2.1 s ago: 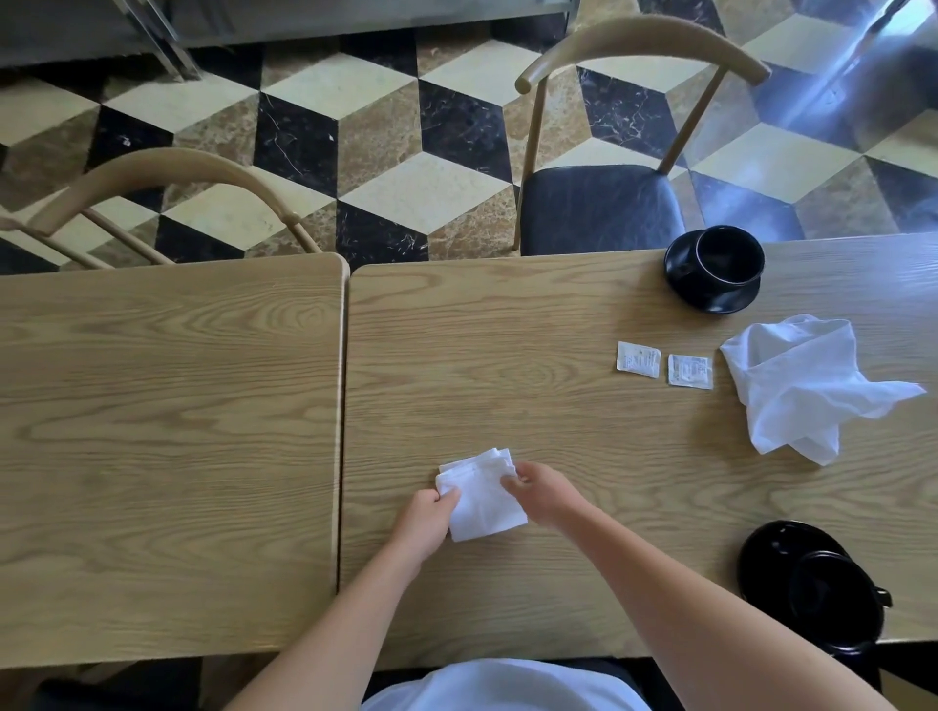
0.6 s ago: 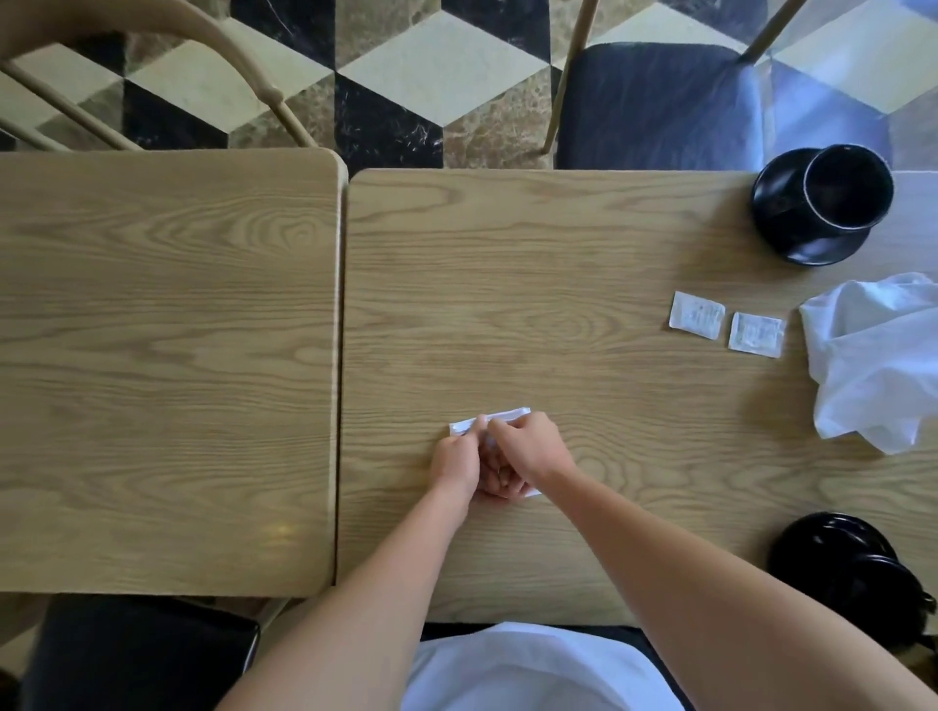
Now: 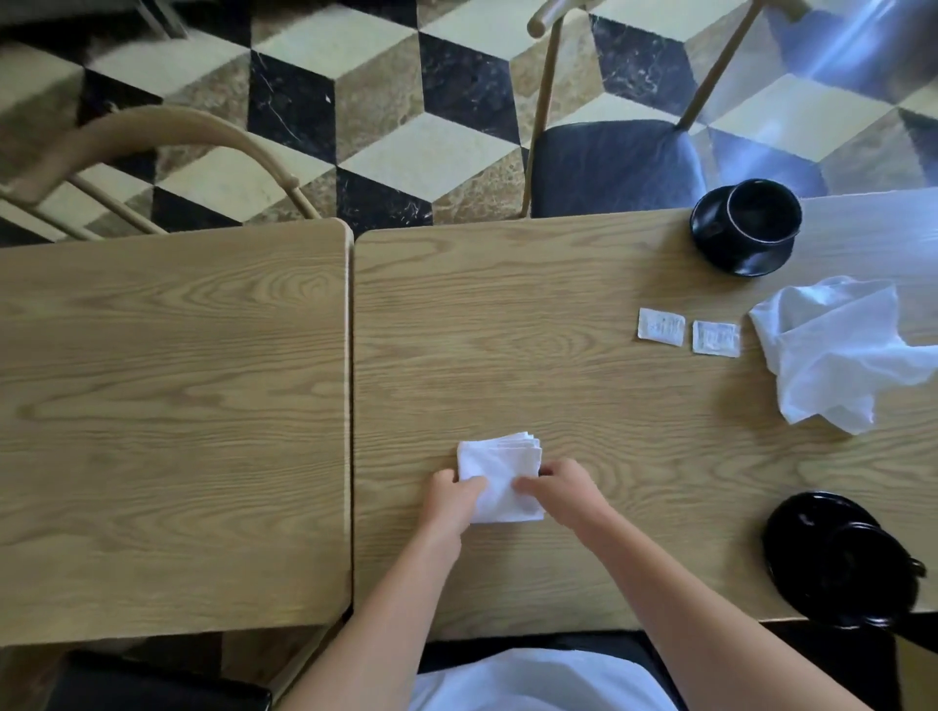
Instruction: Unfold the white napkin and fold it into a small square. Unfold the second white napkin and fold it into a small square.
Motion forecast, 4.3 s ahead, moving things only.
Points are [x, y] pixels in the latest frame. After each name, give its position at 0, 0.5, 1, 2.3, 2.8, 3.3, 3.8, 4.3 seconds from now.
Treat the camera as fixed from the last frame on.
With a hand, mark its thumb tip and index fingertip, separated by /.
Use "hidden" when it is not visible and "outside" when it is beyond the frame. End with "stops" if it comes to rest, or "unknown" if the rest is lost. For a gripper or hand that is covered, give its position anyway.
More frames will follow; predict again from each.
white cloth napkin: [500, 478] [569, 517] [660, 548] [689, 551] [696, 566] stops
white cloth napkin: [838, 352] [838, 352] [838, 352] [838, 352] [838, 352] [830, 341] [869, 341] [845, 319]
left hand: [483, 486]/[476, 486] [551, 536]/[543, 504] [647, 576]/[636, 519] [687, 544]/[710, 574] [732, 467]/[741, 478] [839, 387]/[850, 409] [849, 298]/[857, 313] [845, 283]/[825, 305]
right hand: [521, 486]/[531, 493] [589, 556]/[589, 550] [690, 566]/[677, 551] [711, 548]/[716, 554] [766, 477]/[757, 476] [901, 363]/[896, 372] outside outside

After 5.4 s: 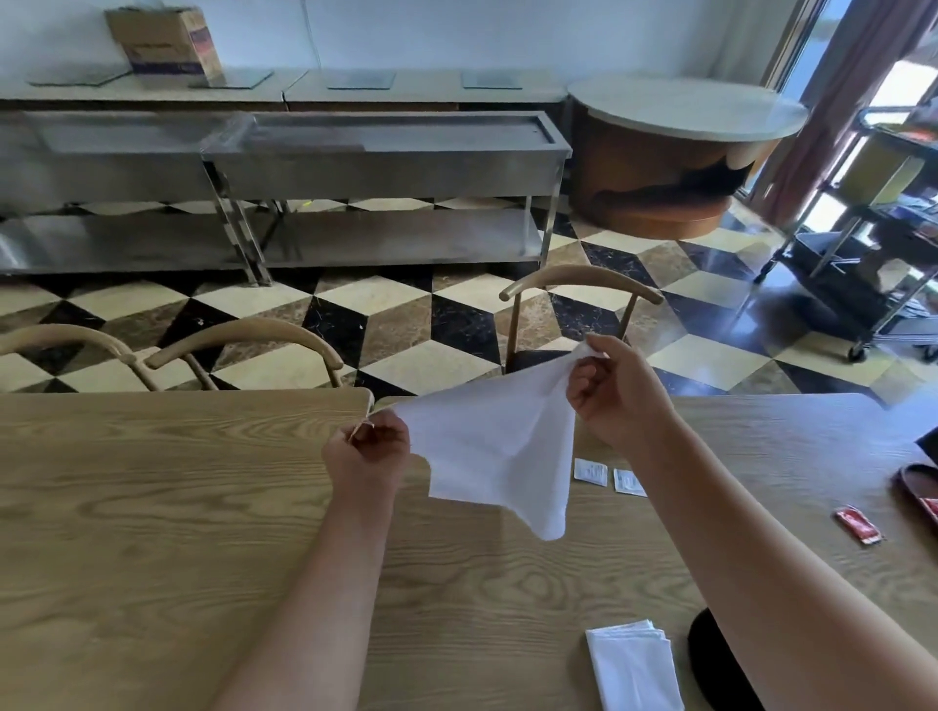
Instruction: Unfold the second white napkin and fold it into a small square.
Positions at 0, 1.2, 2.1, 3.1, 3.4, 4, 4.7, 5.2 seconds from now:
white cloth napkin: [498, 440] [474, 467] [468, 521] [477, 506] stops
left hand: [369, 428]/[360, 430] [359, 501]/[377, 491] [357, 563]/[358, 574] [378, 466]/[388, 464] [378, 469]/[388, 464] [373, 468]/[383, 462] [520, 546]/[533, 564] [535, 538]/[538, 550]
right hand: [579, 341]/[590, 352] [602, 523]/[596, 526] [611, 560]/[600, 565] [556, 463]/[568, 469] [550, 476]/[558, 463] [561, 462]/[570, 466] [520, 476]/[530, 460] [537, 479]/[542, 472]

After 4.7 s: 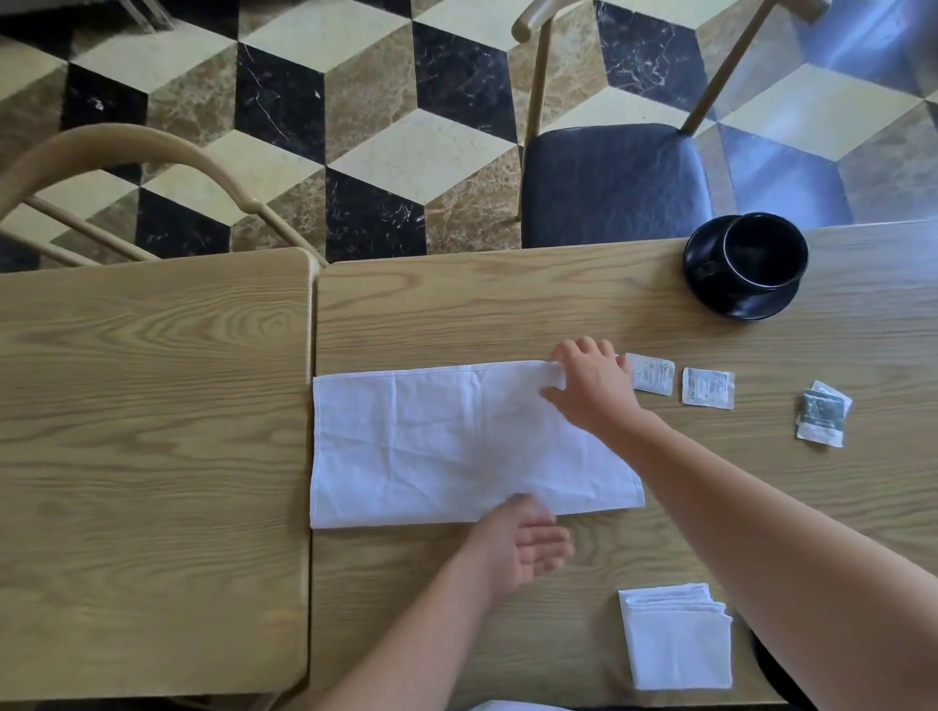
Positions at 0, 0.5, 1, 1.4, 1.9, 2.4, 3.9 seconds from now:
white cloth napkin: [476, 443] [476, 445] [478, 449] [478, 438] [474, 438] [481, 446] [440, 534]
left hand: [539, 502]/[557, 524] [561, 496]/[565, 502] [518, 534]/[517, 533] [417, 453]/[420, 416] [382, 455]/[376, 413] [524, 498]/[534, 518] [285, 437]/[280, 492]
right hand: [542, 390]/[557, 361] [567, 398]/[575, 382] [561, 378]/[578, 356] [430, 463]/[431, 420] [533, 456]/[554, 409] [585, 385]/[575, 354] [586, 420]/[616, 479]

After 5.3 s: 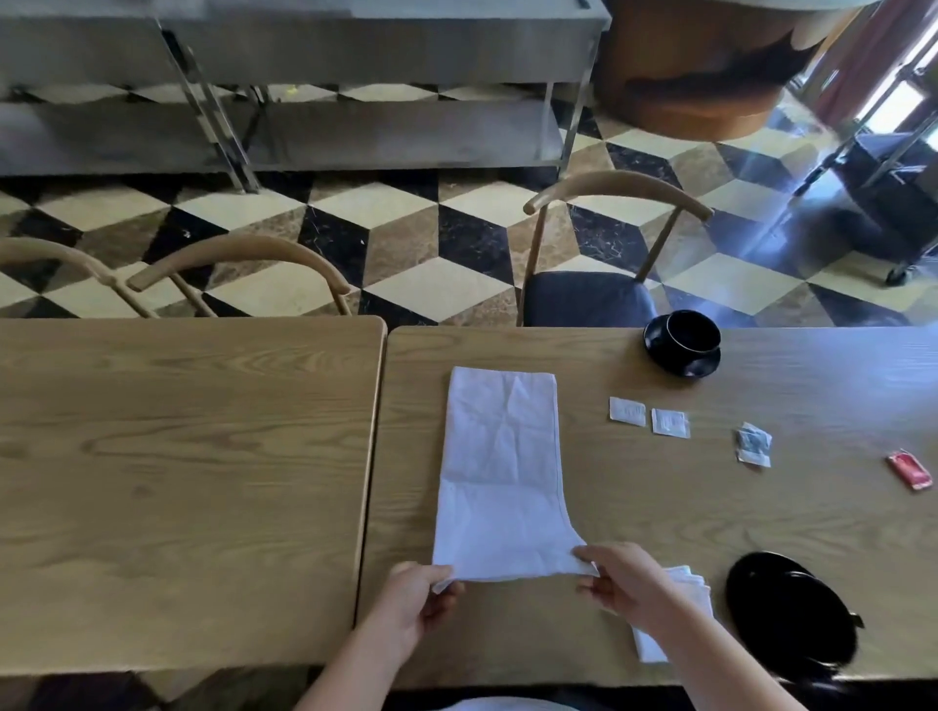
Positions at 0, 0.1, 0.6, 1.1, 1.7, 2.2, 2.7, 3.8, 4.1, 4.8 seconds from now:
white cloth napkin: [503, 476] [503, 474] [512, 426] [506, 422] [508, 408] [505, 423] [505, 419] [502, 461] [497, 506] [497, 481]
left hand: [451, 579]/[448, 580] [449, 568]/[439, 554] [477, 408]/[473, 410] [463, 373]/[461, 377] [505, 422]/[502, 436] [480, 445]/[490, 455] [516, 463]/[521, 467] [476, 522]/[478, 514] [435, 547]/[420, 544] [444, 484]/[443, 493]
right hand: [572, 562]/[575, 562] [574, 552]/[579, 544] [577, 424]/[565, 424] [556, 389]/[561, 397] [505, 438]/[502, 442] [519, 452]/[504, 461] [545, 384]/[539, 374] [559, 472]/[567, 476] [552, 546]/[552, 553] [562, 477]/[551, 479]

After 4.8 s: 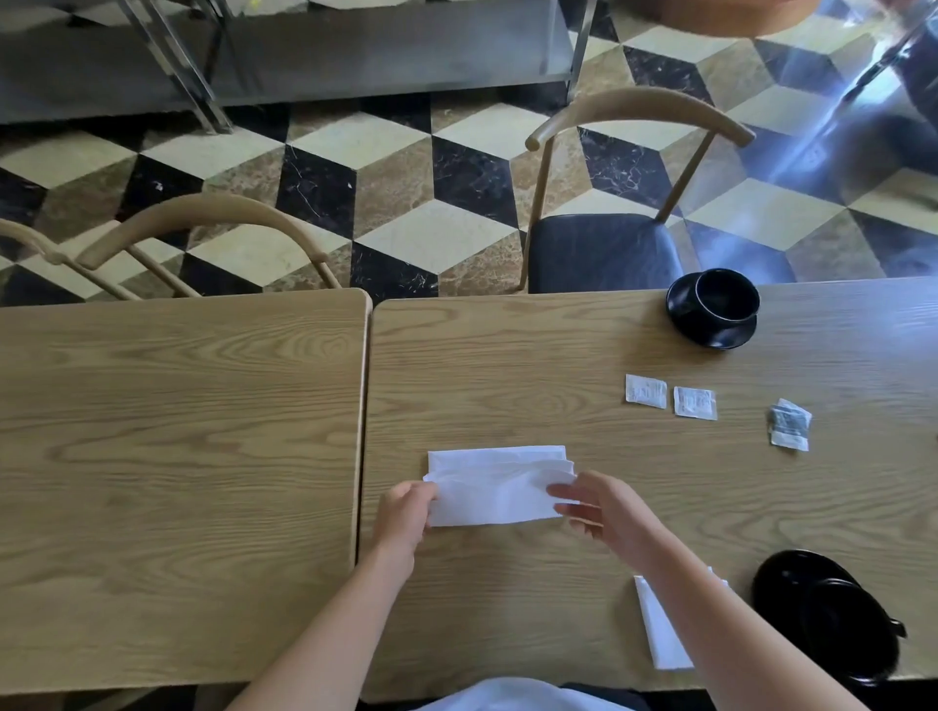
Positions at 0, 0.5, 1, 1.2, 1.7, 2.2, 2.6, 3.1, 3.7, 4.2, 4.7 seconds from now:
white cloth napkin: [498, 487] [502, 481] [502, 472] [503, 476] [500, 479] [504, 479] [504, 492] [487, 394] [499, 510] [502, 496] [497, 490]
left hand: [438, 495]/[439, 503] [437, 463]/[433, 479] [486, 482]/[489, 505] [479, 481]/[473, 500] [472, 443]/[497, 475] [446, 448]/[438, 472] [515, 524]/[525, 553] [482, 420]/[473, 389] [477, 524]/[481, 489] [479, 525]/[497, 520] [488, 510]/[487, 489]
right hand: [572, 481]/[559, 483] [560, 462]/[576, 474] [498, 488]/[495, 505] [505, 491]/[521, 505] [509, 470]/[504, 484] [529, 452]/[537, 432] [540, 483]/[544, 481] [531, 411]/[543, 427] [535, 545]/[534, 505] [536, 512]/[519, 519] [521, 523]/[517, 513]

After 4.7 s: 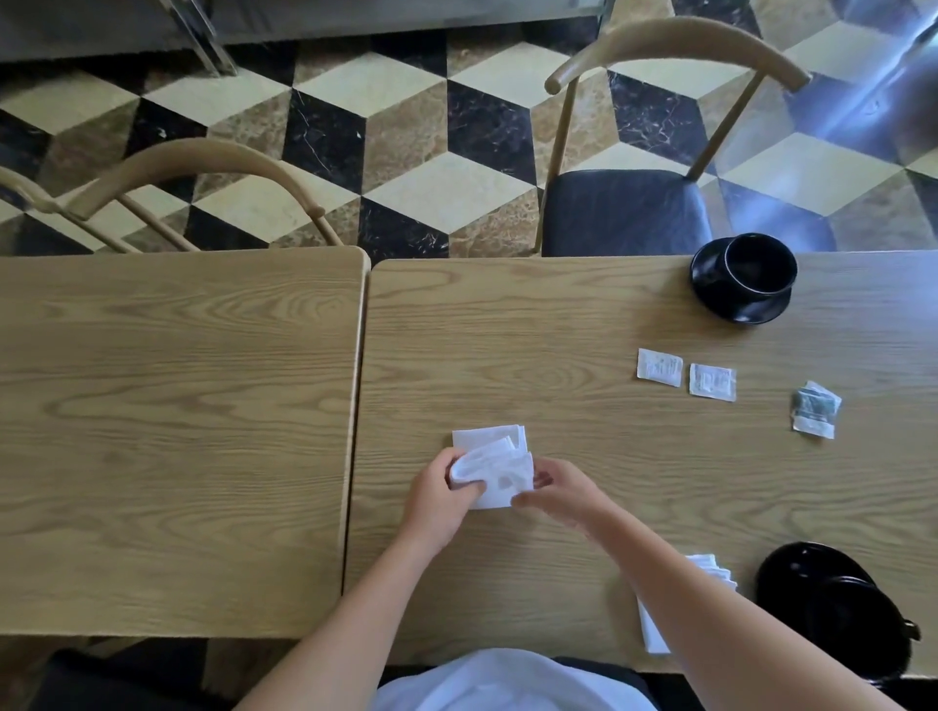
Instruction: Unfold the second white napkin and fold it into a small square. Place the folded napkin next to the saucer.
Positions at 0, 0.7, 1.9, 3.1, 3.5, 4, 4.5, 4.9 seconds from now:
white cloth napkin: [492, 466] [492, 463] [491, 456] [815, 440] [886, 336] [847, 278] stops
left hand: [482, 486]/[481, 465] [463, 438]/[443, 455] [470, 422]/[486, 472] [755, 458]/[751, 451] [840, 356]/[845, 352] [811, 299]/[817, 300] [792, 325]/[799, 334] [642, 392]/[646, 381]
right hand: [515, 502]/[512, 492] [519, 447]/[539, 454] [505, 425]/[499, 461] [826, 462]/[827, 462] [898, 351]/[903, 352] [869, 292]/[862, 300] [867, 320]/[872, 321] [724, 393]/[729, 379]

